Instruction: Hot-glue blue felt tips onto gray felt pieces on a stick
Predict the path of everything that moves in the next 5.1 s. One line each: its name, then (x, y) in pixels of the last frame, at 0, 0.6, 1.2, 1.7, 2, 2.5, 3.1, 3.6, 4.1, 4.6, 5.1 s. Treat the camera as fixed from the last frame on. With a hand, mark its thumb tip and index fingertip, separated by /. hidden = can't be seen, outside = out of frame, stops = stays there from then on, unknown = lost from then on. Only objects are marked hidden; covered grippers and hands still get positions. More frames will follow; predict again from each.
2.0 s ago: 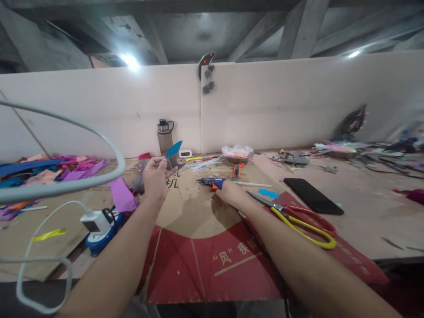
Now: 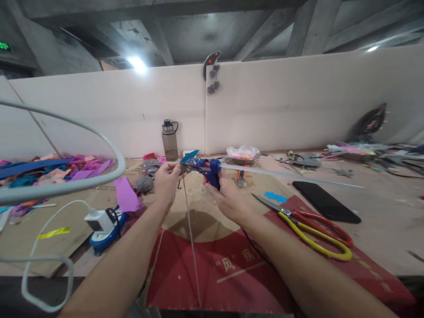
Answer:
blue hot glue gun: (210, 166) (212, 165) (216, 163) (217, 162) (219, 162) (219, 173) hidden hidden (213, 181) stops
gray and blue felt piece on a thin stem: (188, 160) (186, 159) (185, 158) (184, 157) (184, 157) (186, 159) (197, 166) (202, 169) stops
left hand: (181, 164)/(181, 165) (181, 163)/(179, 165) (179, 163)/(178, 165) (179, 163)/(177, 165) (179, 162)/(178, 164) (180, 163)/(178, 165) (189, 169)/(190, 170) (195, 171)/(193, 172) (197, 171)/(194, 172) (198, 171)/(197, 171) (196, 168)/(196, 171)
right hand: (208, 182)/(205, 173) (211, 181)/(208, 175) (212, 178)/(210, 169) (213, 177)/(211, 170) (214, 176)/(212, 166) (219, 185)/(220, 183) (200, 178)/(200, 180) (210, 170)/(211, 175) stops

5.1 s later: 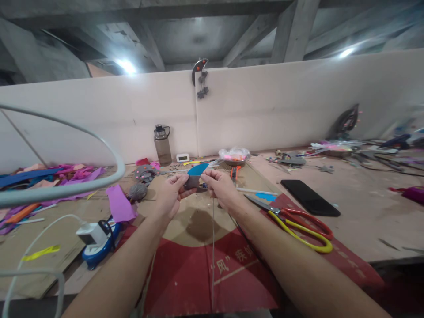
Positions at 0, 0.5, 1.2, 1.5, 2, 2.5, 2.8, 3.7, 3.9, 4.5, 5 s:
blue hot glue gun: (204, 186) hidden hidden hidden hidden hidden (212, 189) (210, 167) (205, 170) stops
gray and blue felt piece on a thin stem: (195, 175) (196, 178) (196, 182) (201, 181) (194, 179) (173, 171) (171, 170) (176, 173) stops
left hand: (188, 175)/(188, 177) (189, 178)/(192, 178) (200, 185)/(203, 186) (201, 186)/(205, 183) (196, 182)/(195, 179) (174, 171)/(169, 172) (171, 170)/(167, 170) (177, 173)/(174, 176) (180, 174)/(176, 176) stops
right hand: (201, 174)/(204, 180) (200, 179)/(203, 182) (197, 183)/(197, 181) (201, 182)/(203, 182) (202, 181)/(203, 178) (197, 188)/(195, 195) (212, 184)/(215, 191) (209, 184)/(205, 172) (204, 186)/(200, 182) (201, 187)/(197, 179) (203, 187)/(200, 177)

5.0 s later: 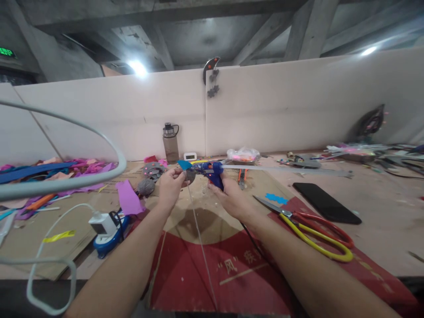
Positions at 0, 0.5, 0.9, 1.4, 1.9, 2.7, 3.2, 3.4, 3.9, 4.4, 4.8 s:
blue hot glue gun: (213, 170) (215, 168) (218, 167) (214, 169) (212, 171) (226, 179) (235, 175) stops
gray and blue felt piece on a thin stem: (187, 170) (186, 169) (186, 169) (186, 169) (187, 169) (185, 169) (196, 169) (200, 172) (202, 174) stops
left hand: (187, 171)/(186, 172) (186, 170)/(185, 170) (185, 169)/(185, 169) (187, 170)/(186, 172) (188, 171)/(187, 172) (186, 169)/(184, 170) (196, 174)/(197, 173) (201, 175)/(200, 175) (201, 174)/(198, 177) stops
right hand: (212, 184)/(208, 174) (213, 182)/(211, 173) (215, 180)/(213, 171) (212, 183)/(209, 173) (209, 185)/(206, 176) (226, 184)/(230, 187) (197, 177)/(198, 181) (209, 174)/(207, 176) (214, 172)/(213, 175) stops

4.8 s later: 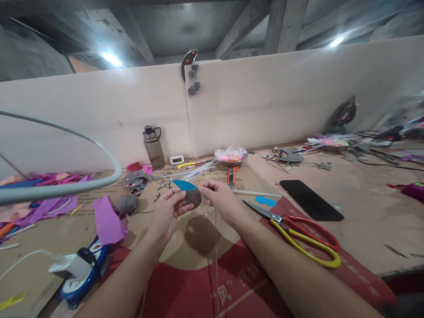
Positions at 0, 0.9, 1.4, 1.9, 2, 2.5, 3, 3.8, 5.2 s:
blue hot glue gun: (223, 191) (223, 191) (223, 191) (223, 191) (223, 191) (223, 191) (223, 191) (223, 191) (200, 182)
gray and blue felt piece on a thin stem: (189, 192) (191, 191) (189, 191) (194, 194) (196, 192) (197, 190) (197, 189) (194, 186) (176, 185)
left hand: (186, 192)/(183, 193) (189, 192)/(189, 192) (190, 193)/(186, 193) (194, 195)/(196, 198) (193, 195)/(198, 197) (196, 196)/(196, 192) (191, 193)/(190, 193) (189, 192)/(188, 189) (172, 186)/(173, 186)
right hand: (199, 187)/(199, 191) (201, 189)/(205, 191) (199, 192)/(202, 195) (193, 196)/(196, 198) (194, 194)/(197, 197) (196, 193)/(198, 194) (195, 195)/(195, 196) (194, 196)/(191, 198) (201, 198)/(197, 186)

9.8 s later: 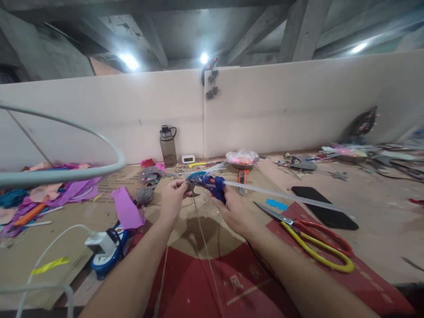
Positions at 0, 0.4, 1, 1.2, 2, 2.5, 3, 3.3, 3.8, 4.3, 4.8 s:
blue hot glue gun: (215, 183) (216, 183) (217, 181) (217, 180) (219, 178) (224, 191) (239, 191) stops
gray and blue felt piece on a thin stem: (191, 180) (190, 178) (189, 177) (188, 177) (187, 174) (191, 176) (194, 177) (197, 177) (200, 179) (201, 180) (201, 183)
left hand: (190, 181)/(189, 182) (187, 180)/(187, 181) (185, 178)/(185, 180) (184, 178)/(184, 180) (182, 176)/(181, 177) (186, 178)/(185, 177) (189, 178)/(189, 178) (191, 179)/(189, 178) (194, 180)/(191, 180) (195, 181)/(192, 181) (196, 182)/(194, 184)
right hand: (214, 196)/(211, 185) (215, 195)/(212, 183) (217, 194)/(215, 181) (217, 193)/(214, 182) (218, 192)/(217, 184) (222, 188)/(225, 189) (200, 183)/(200, 185) (206, 181)/(205, 184) (209, 180)/(206, 181) (208, 180)/(207, 183) (207, 183)/(208, 187)

